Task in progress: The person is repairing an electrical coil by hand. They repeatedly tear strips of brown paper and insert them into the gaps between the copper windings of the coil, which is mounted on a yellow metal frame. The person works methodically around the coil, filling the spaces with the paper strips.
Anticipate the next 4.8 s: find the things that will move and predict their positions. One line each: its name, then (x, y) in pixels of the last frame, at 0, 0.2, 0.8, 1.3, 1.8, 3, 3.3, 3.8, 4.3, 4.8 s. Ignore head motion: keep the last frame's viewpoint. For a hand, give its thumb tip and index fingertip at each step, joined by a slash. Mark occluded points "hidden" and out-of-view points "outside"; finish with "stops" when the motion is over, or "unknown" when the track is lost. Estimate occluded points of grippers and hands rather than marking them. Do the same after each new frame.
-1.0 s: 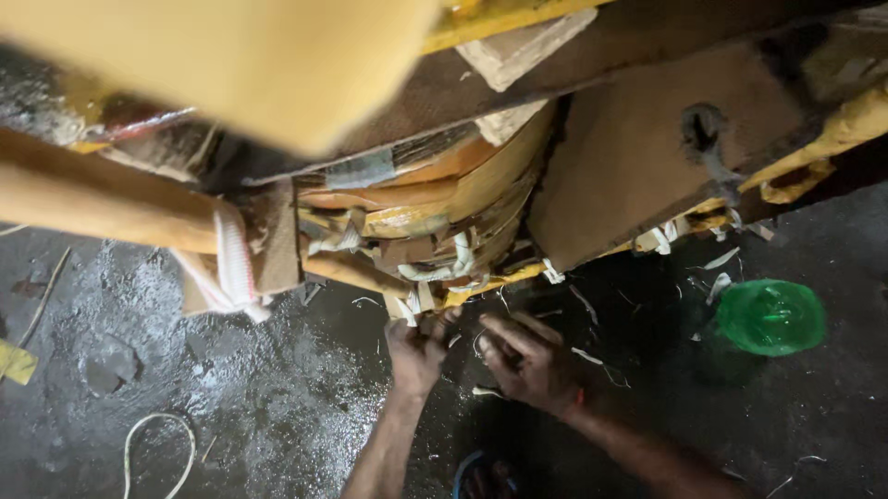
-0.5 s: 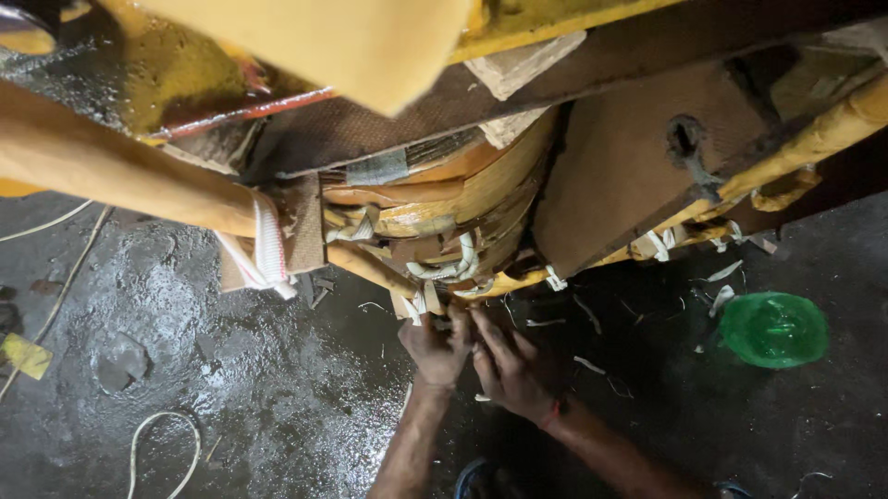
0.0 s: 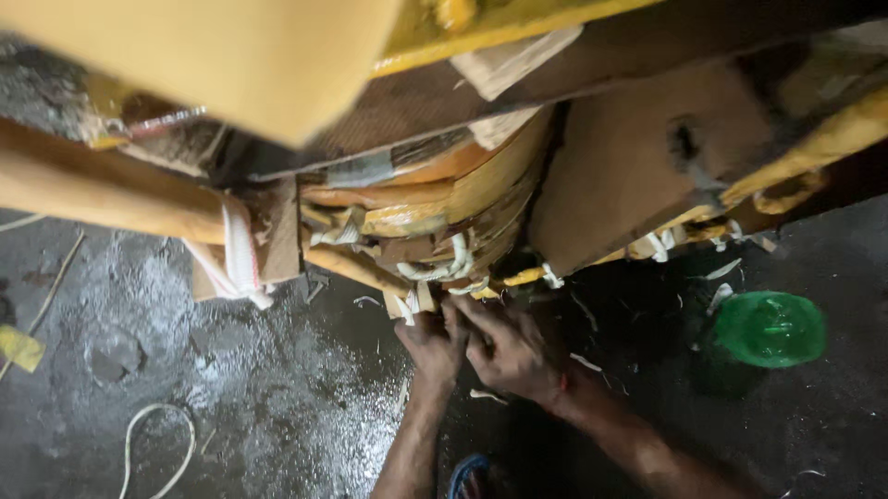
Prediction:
brown paper strip: (448, 309) (446, 309) (441, 311) (455, 333) (450, 330) (441, 311) (443, 311) (435, 314) (427, 311) (425, 312)
left hand: (450, 296)/(444, 296) (445, 303)/(444, 299) (435, 306)/(441, 299) (432, 322)/(439, 337) (436, 325)/(445, 325) (450, 343)/(445, 314) (431, 326)/(435, 303) (427, 325)/(432, 307) (414, 327)/(429, 311) (436, 318)/(438, 309)
right hand: (476, 334)/(468, 300) (464, 345)/(454, 293) (460, 335)/(457, 292) (448, 335)/(449, 317) (454, 336)/(447, 349) (473, 360)/(456, 295) (458, 343)/(451, 296) (460, 333)/(462, 303) (430, 315)/(430, 293) (453, 319)/(447, 295)

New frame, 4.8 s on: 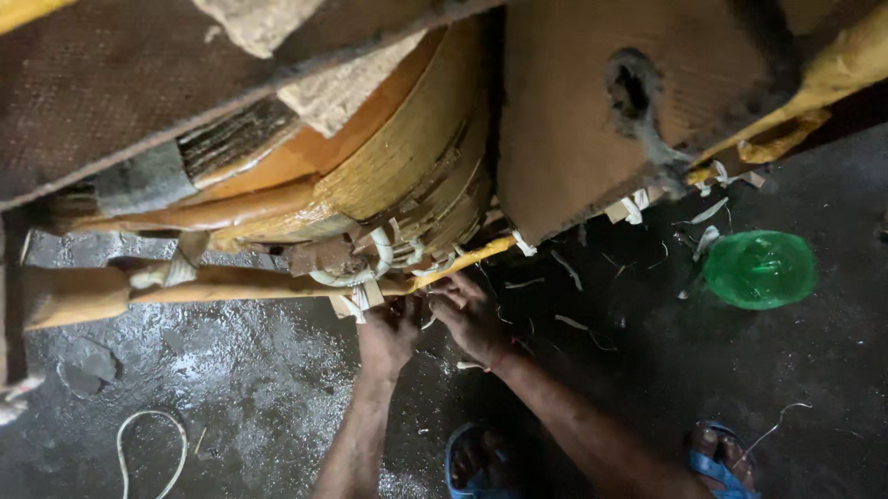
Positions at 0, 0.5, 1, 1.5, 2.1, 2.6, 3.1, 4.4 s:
brown paper strip: (398, 288) (408, 298) (431, 311) (433, 302) (427, 294) (433, 300) (432, 295) (420, 277)
left hand: (411, 292)/(412, 282) (414, 324)/(427, 326) (420, 295)/(425, 292) (424, 310)/(422, 303) (419, 300)/(407, 299) (424, 283)/(430, 279) (416, 304)/(431, 290) (406, 307)/(415, 277)
right hand: (428, 293)/(420, 268) (413, 297)/(401, 291) (459, 329)/(462, 332) (729, 316)/(759, 292) (721, 307)/(743, 270) (730, 314)/(761, 277) (496, 329)/(454, 300) (435, 288)/(417, 276)

